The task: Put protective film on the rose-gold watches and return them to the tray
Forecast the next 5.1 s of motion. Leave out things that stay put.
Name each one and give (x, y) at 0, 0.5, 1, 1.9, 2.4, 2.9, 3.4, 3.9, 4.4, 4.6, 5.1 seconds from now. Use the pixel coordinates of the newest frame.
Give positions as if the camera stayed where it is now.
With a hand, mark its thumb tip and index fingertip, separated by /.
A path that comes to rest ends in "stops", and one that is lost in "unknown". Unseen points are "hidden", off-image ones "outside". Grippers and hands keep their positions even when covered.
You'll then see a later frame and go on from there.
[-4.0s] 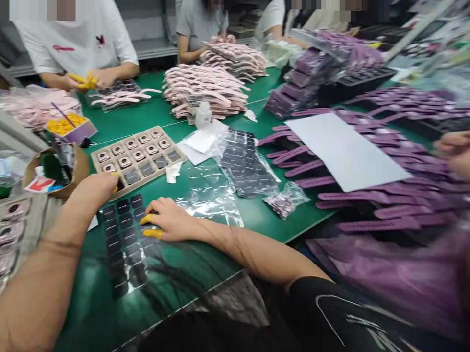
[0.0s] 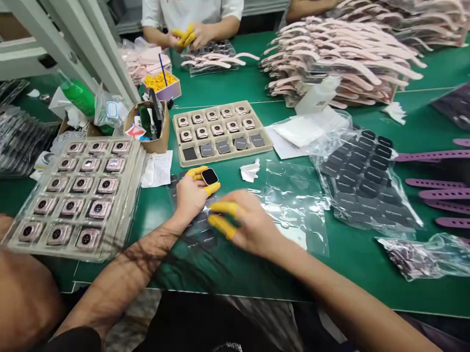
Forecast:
rose-gold watch: (209, 177) (209, 177) (215, 183) (226, 193) (226, 194) (201, 165) (189, 154) stops
rose-gold watch: (186, 135) (186, 135) (186, 135) (186, 135) (186, 135) (186, 135) (188, 132) (191, 128) (226, 189) (216, 182) (222, 183)
small white wipe: (250, 171) (250, 171) (250, 171) (250, 171) (250, 171) (250, 171) (250, 171) (250, 171) (250, 171) (250, 171) (242, 176)
clear sheet of dark protective films: (195, 220) (193, 221) (195, 217) (199, 210) stops
dark protective film: hidden hidden (224, 245) (226, 192) (226, 194) (201, 165) (189, 154) stops
right hand: (220, 214)/(212, 199) (205, 217)/(200, 217) (223, 223)/(213, 226) (226, 188)/(230, 186) (225, 189)/(230, 188) unknown

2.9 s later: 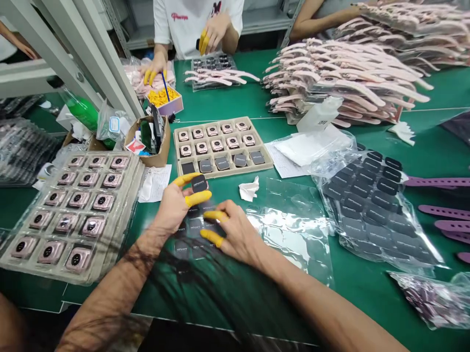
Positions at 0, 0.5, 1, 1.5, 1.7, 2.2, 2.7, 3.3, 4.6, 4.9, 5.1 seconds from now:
rose-gold watch: (199, 184) (189, 167) stops
rose-gold watch: (186, 151) (188, 147) (191, 144) (223, 211) (214, 201) (221, 201) (221, 203) (218, 199) (213, 192) stops
small white wipe: (249, 189) (249, 189) (249, 189) (249, 189) (249, 189) (241, 196) (225, 198) (243, 194) (255, 188) stops
dark protective film: (199, 184) (189, 167) stops
left hand: (214, 194)/(203, 176) (188, 155)/(186, 147) (195, 151)/(194, 147) (239, 217)/(234, 204) (230, 202)/(220, 190) (228, 218)/(225, 194) (228, 221)/(228, 196) (228, 215)/(221, 191) (222, 204)/(213, 185) stops

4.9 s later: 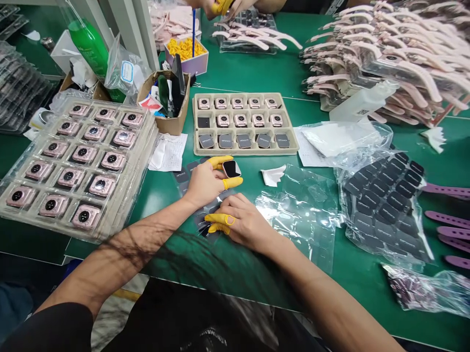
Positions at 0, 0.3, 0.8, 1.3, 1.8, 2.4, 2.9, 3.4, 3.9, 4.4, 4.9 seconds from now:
rose-gold watch: (231, 169) (232, 169) (243, 183) (245, 191) (245, 191) (246, 189) (223, 128) (210, 112) (207, 115) (205, 118) (205, 118)
rose-gold watch: (222, 120) (222, 120) (222, 120) (222, 120) (222, 120) (222, 120) (222, 120) (222, 120) (236, 111) (219, 167) (230, 177)
clear sheet of dark protective films: (203, 210) (202, 210) (216, 199) stops
dark protective film: (205, 230) (204, 230) (261, 195) (247, 191) (245, 191) (244, 189) (220, 129) (214, 124) (209, 121) (205, 118) (205, 118)
left hand: (242, 181)/(231, 161) (242, 182)/(232, 161) (248, 201)/(247, 174) (249, 207)/(251, 181) (248, 207)/(250, 181) (249, 206)/(249, 182) (236, 138)/(225, 121) (230, 112)/(214, 102) (243, 111)/(235, 108) (234, 174)/(227, 154) (243, 196)/(232, 170)
right hand: (220, 220)/(205, 220) (222, 216)/(199, 215) (266, 193)/(264, 189) (252, 188)/(254, 183) (250, 187)/(253, 183) (249, 185)/(253, 181) (213, 207)/(213, 186) (216, 202)/(216, 181) (212, 188)/(213, 171) (231, 183)/(228, 176) (236, 186)/(233, 182)

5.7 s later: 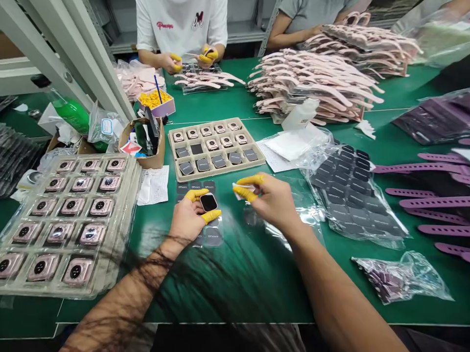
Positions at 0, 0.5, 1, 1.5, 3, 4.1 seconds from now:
rose-gold watch: (209, 202) (208, 202) (199, 198) (205, 193) (216, 207) (217, 207)
small white wipe: (239, 190) (216, 196) (235, 186) stops
left hand: (223, 216)/(209, 194) (222, 219)/(209, 197) (213, 205)/(197, 191) (222, 207)/(206, 186) (223, 221)/(218, 199) (222, 221)/(219, 200)
right hand: (234, 190)/(232, 190) (216, 195)/(215, 194) (218, 218)/(214, 203) (214, 234)/(209, 214) (218, 202)/(223, 200) (215, 204)/(221, 202)

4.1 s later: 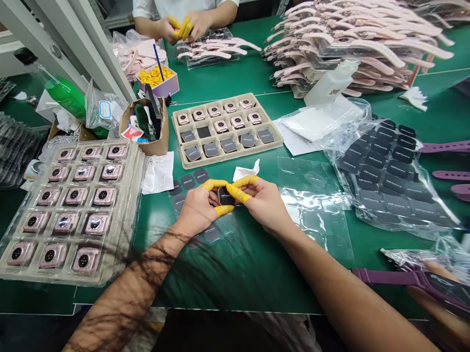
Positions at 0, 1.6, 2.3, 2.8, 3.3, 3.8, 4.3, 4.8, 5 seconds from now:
rose-gold watch: (226, 196) (204, 131) stops
rose-gold watch: (220, 126) (223, 159) (222, 205) (210, 187) (219, 191) (216, 191) (207, 183) (207, 181) (212, 183)
small white wipe: (246, 171) (246, 171) (246, 171) (242, 174) (225, 189) (215, 182) (251, 178) stops
clear sheet of dark protective films: (204, 213) (204, 213) (204, 213) (204, 213) (204, 213) (204, 213) (196, 222) (196, 222) (198, 211)
dark protective film: (226, 196) (204, 131) stops
dark protective film: hidden hidden hidden hidden hidden hidden hidden (204, 225) (246, 244)
left hand: (232, 210)/(229, 187) (225, 154)/(218, 152) (245, 216)/(226, 206) (231, 201)/(213, 176) (227, 206)/(220, 183) (228, 206)/(221, 182) (220, 192)/(210, 177) (221, 192)/(212, 177) (226, 197)/(215, 175)
right hand: (225, 192)/(231, 189) (240, 168)/(235, 162) (234, 209)/(232, 207) (247, 174)/(247, 167) (225, 190)/(221, 190) (226, 184)/(228, 185) (211, 227)/(206, 213) (212, 219)/(206, 220) (240, 230)/(241, 230)

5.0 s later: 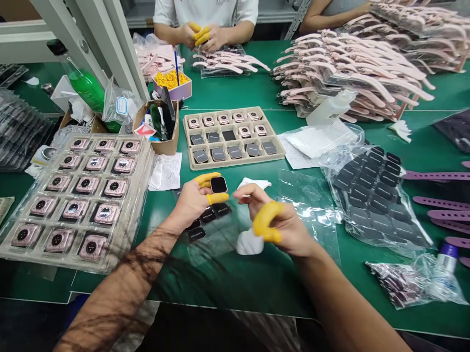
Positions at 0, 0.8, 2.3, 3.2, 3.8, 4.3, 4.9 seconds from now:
rose-gold watch: (218, 185) (228, 197) hidden (231, 133) stops
rose-gold watch: (245, 132) (245, 132) (245, 132) (235, 185) (228, 188) (231, 191) (235, 193)
small white wipe: (254, 184) (254, 184) (254, 184) (254, 184) (254, 184) (248, 187) (244, 177)
dark protective film: (250, 242) (228, 198) hidden (231, 133) stops
left hand: (231, 199)/(221, 178) (231, 211)/(231, 188) (239, 131)/(237, 124) (248, 184)/(235, 182) (229, 176)/(232, 184) (244, 205)/(233, 182) (244, 209)/(238, 186)
right hand: (245, 228)/(246, 230) (231, 195)/(235, 190) (213, 203)/(211, 202) (251, 179)/(252, 172) (256, 195)/(266, 190) (251, 184)/(248, 184) (248, 184)/(249, 186)

